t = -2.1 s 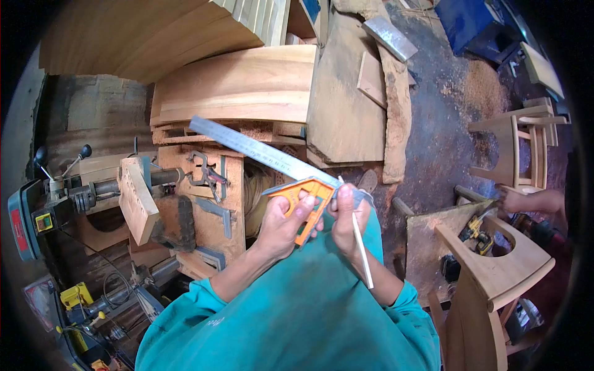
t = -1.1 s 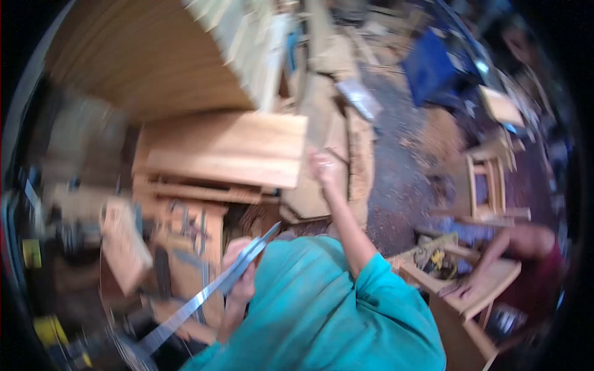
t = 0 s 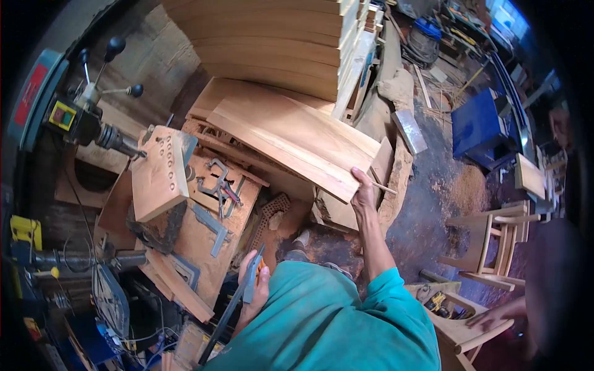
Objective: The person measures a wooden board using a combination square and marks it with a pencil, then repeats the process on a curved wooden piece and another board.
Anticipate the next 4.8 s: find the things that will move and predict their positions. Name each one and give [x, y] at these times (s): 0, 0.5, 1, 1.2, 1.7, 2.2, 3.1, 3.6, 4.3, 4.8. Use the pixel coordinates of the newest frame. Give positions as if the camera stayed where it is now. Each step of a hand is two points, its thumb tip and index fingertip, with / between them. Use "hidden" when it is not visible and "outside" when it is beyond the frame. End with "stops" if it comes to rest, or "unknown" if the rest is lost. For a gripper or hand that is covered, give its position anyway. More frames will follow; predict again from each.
orange combination square with steel blade: [245, 286] [284, 238] [364, 241] [366, 216] [372, 179] [463, 149] [477, 141] [471, 144] [416, 165] [431, 203]
pale wooden pencil: [381, 187] [430, 305] [459, 347] [487, 321] hidden hidden hidden [517, 177] [480, 167] [449, 220]
wooden board with curved edge: [295, 141] [360, 212] [481, 278] [503, 256] [556, 212] [557, 181] [537, 174] stops
left hand: [264, 267]/[253, 252] [298, 232]/[308, 222] [378, 244]/[380, 235] [382, 221]/[382, 212] [389, 182]/[385, 176] [468, 152]/[464, 156] [482, 147]/[475, 146] [478, 151]/[470, 148] [431, 171]/[427, 168] [413, 220]/[410, 213]
right hand: [353, 167]/[348, 163] [413, 280]/[407, 260] [471, 316]/[471, 311] [498, 293]/[497, 290] [551, 243]/[548, 246] [556, 195]/[553, 196] [520, 162]/[513, 161] [520, 166]/[515, 162] [484, 160]/[478, 156] [438, 191]/[424, 191]

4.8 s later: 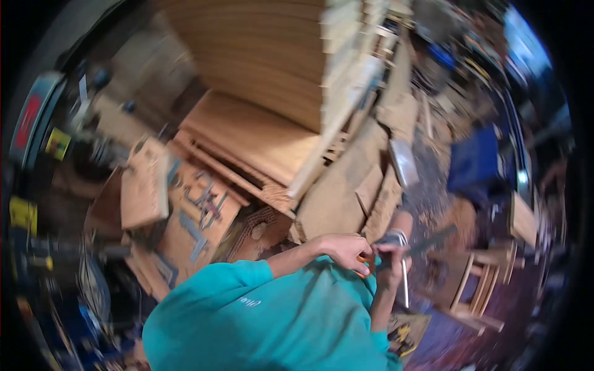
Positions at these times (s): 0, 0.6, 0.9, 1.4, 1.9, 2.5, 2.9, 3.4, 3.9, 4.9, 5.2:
orange combination square with steel blade: [390, 258] [375, 255] [362, 230] [330, 190] [321, 222] [353, 254] [360, 240] [395, 249] [398, 277] [390, 243] [410, 241]
pale wooden pencil: [405, 276] [392, 264] [358, 251] [328, 207] [340, 192] [378, 239] [377, 248] [385, 284] [387, 287] [385, 267] [395, 272]
wooden board with curved edge and small knots: [249, 134] [249, 134] [251, 137] [257, 143] [271, 147] [297, 178] [299, 180] [281, 204] [289, 222] [296, 183] [311, 176]
left hand: [365, 272]/[367, 263] [304, 183]/[295, 151] [244, 147]/[231, 139] [206, 107]/[194, 108] [214, 111]/[204, 116] [224, 157]/[217, 160] [218, 149]/[222, 158] [206, 141]/[222, 129] [220, 132]/[239, 123] [206, 156]/[218, 154] [206, 147]/[223, 140]
right hand: [399, 247]/[387, 243] [386, 236]/[376, 244] [361, 229]/[358, 233] [317, 185]/[323, 191] [319, 173]/[324, 174] [354, 219]/[354, 220] [348, 228]/[352, 218] [370, 241]/[379, 229] [383, 254]/[384, 247] [364, 237]/[368, 230] [379, 233]/[384, 227]

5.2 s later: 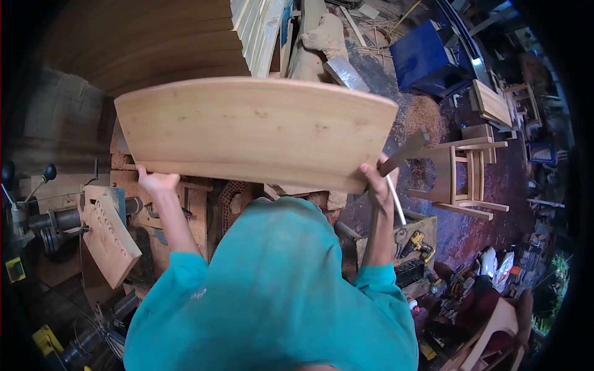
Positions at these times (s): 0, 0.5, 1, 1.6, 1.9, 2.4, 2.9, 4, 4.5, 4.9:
orange combination square with steel blade: [397, 158] [391, 154] [376, 153] [360, 152] [345, 116] hidden hidden [336, 196] [263, 165] [220, 177]
pale wooden pencil: [394, 197] [400, 171] [364, 174] [374, 169] [348, 140] [321, 125] [376, 161] [356, 221] [282, 201] [230, 216]
wooden board with curved edge and small knots: [258, 132] [185, 177] [199, 165] [245, 160] [239, 143] [232, 133] [226, 132] stops
left hand: [138, 160]/[152, 142] [61, 138]/[64, 140] [110, 109]/[111, 114] [151, 179]/[162, 163] [161, 154]/[168, 159] [196, 125]/[179, 116] [341, 199]/[344, 176] [334, 184]/[331, 186] [250, 192]/[249, 182] [213, 171]/[216, 170]
right hand: [360, 162]/[362, 152] [400, 140]/[370, 134] [339, 158]/[330, 150] [343, 146]/[335, 143] [321, 119]/[316, 119] [310, 106]/[307, 115] [358, 139]/[364, 156] [344, 202]/[351, 191] [269, 172]/[262, 180] [223, 188]/[220, 193]

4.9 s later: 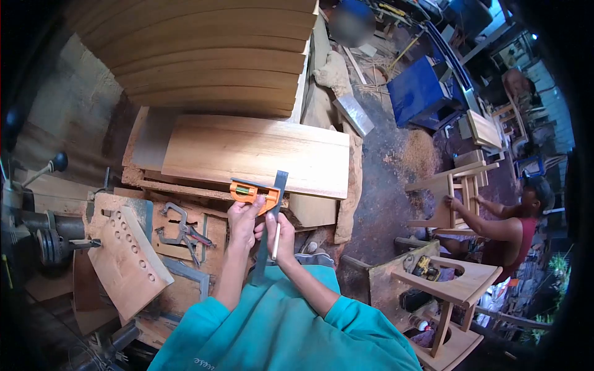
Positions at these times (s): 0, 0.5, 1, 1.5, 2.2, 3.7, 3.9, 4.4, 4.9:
orange combination square with steel blade: [267, 200] [260, 199] [254, 203] stops
pale wooden pencil: [277, 241] [361, 222] [343, 175] [291, 139] [285, 144] [291, 141] [290, 144] stops
left hand: [262, 194]/[261, 193] [254, 184]/[253, 188] [255, 190]/[249, 191] stops
right hand: [271, 212]/[264, 217] [356, 203]/[318, 200] [310, 162]/[306, 159] [274, 157]/[274, 159] [270, 160]/[270, 161] stops

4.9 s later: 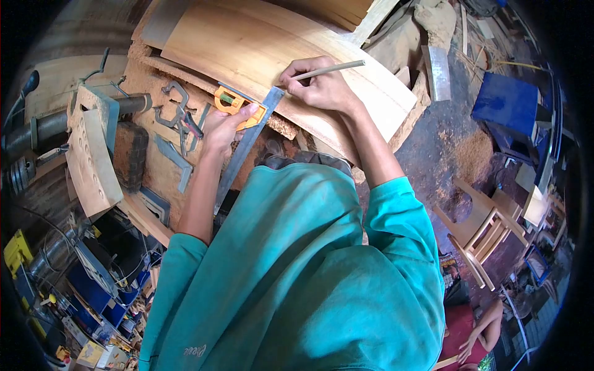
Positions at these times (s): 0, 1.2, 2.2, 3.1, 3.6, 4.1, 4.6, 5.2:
orange combination square with steel blade: [252, 118] [250, 119] [257, 157] [274, 128] [274, 128] [275, 128] [249, 158] [349, 185]
pale wooden pencil: [323, 70] [339, 65] [380, 147] [330, 76] [334, 78] [332, 75] [422, 200] [427, 196]
left hand: [254, 107]/[249, 106] [253, 108]/[248, 108] [249, 148]/[249, 142] [264, 111]/[263, 110] [264, 112]/[263, 110] [265, 111]/[261, 109] [245, 137]/[249, 132] [353, 167]/[346, 164]
right hand: [291, 80]/[285, 78] [299, 63]/[292, 66] [369, 96]/[338, 76] [300, 83]/[296, 80] [299, 85]/[299, 86] [298, 82]/[299, 84] [425, 170]/[406, 152] [417, 171]/[414, 156]

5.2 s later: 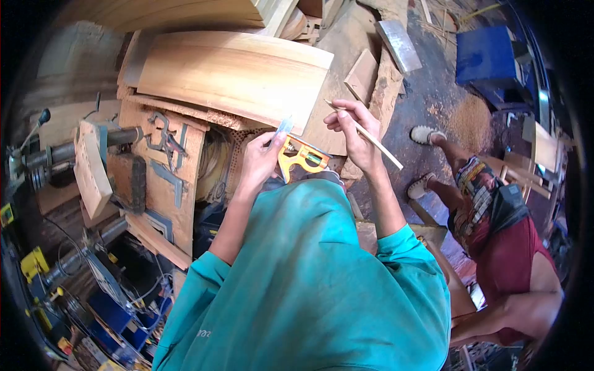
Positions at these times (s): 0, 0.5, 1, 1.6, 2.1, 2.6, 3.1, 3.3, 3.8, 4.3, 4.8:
orange combination square with steel blade: [291, 153] [289, 160] [315, 104] [338, 130] [335, 122] [335, 120] [338, 134] [331, 131] [335, 132] stops
pale wooden pencil: [367, 135] [376, 133] [403, 189] [381, 174] [382, 158] [384, 148] [318, 84] [318, 78] [311, 73] [305, 78] [300, 77]
left hand: [284, 133]/[285, 137] [279, 140]/[282, 139] [290, 68]/[308, 68] [310, 121]/[322, 118] [309, 119]/[320, 114] [308, 115]/[318, 111] stops
right hand: [339, 111]/[334, 100] [351, 98]/[338, 92] [390, 154]/[377, 137] [362, 159]/[367, 154] [360, 144]/[368, 140] [363, 135]/[371, 135] [303, 100]/[292, 102] [294, 98]/[290, 98] [289, 95]/[292, 97] [287, 102]/[289, 100] [285, 101]/[287, 99]

